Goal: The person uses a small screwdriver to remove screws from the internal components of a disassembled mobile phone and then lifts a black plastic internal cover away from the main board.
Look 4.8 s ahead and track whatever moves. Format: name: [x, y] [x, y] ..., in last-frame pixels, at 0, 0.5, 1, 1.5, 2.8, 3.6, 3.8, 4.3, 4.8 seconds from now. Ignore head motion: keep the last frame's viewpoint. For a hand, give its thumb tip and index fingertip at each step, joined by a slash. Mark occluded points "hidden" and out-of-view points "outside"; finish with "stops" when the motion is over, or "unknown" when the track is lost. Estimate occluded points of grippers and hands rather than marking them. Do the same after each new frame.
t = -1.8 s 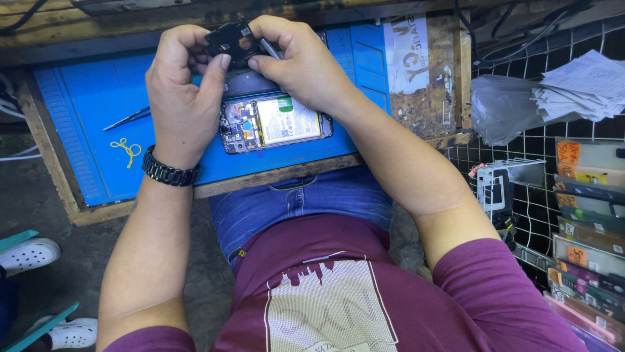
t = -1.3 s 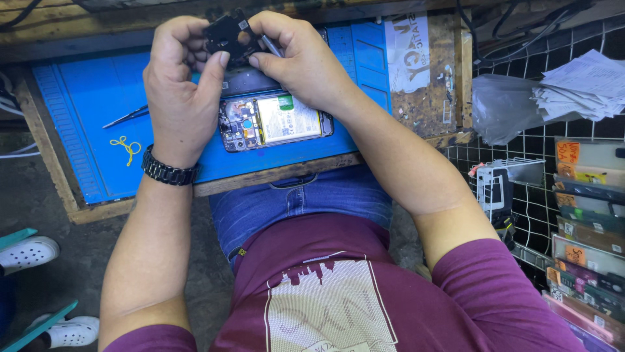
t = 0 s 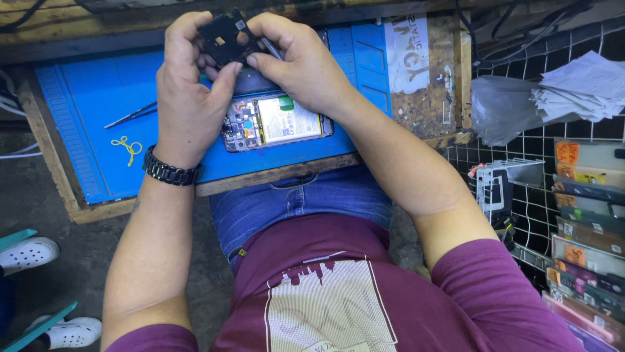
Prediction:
left hand: [238, 61]/[208, 12] [235, 59]/[197, 4] [237, 60]/[199, 5] [243, 67]/[203, 2] stops
right hand: [249, 62]/[237, 43] [248, 60]/[237, 41] [248, 61]/[234, 26] [249, 62]/[235, 14] [251, 58]/[241, 17] stops

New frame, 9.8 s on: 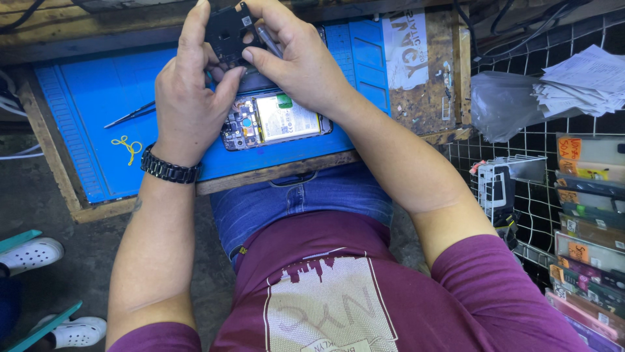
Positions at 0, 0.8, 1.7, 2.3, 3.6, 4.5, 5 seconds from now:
black plastic internal phone cover: [229, 33] [228, 35] [228, 35] [228, 37] [226, 38] [232, 35] [259, 23]
small silver screwdriver: [268, 41] [267, 41] [267, 41] [267, 43] [266, 44] [280, 31] [303, 15]
left hand: [240, 69]/outside [250, 57]/outside [243, 66]/outside [242, 66]/outside [237, 71]/[195, 2] [238, 72]/outside [199, 62]/[189, 39]

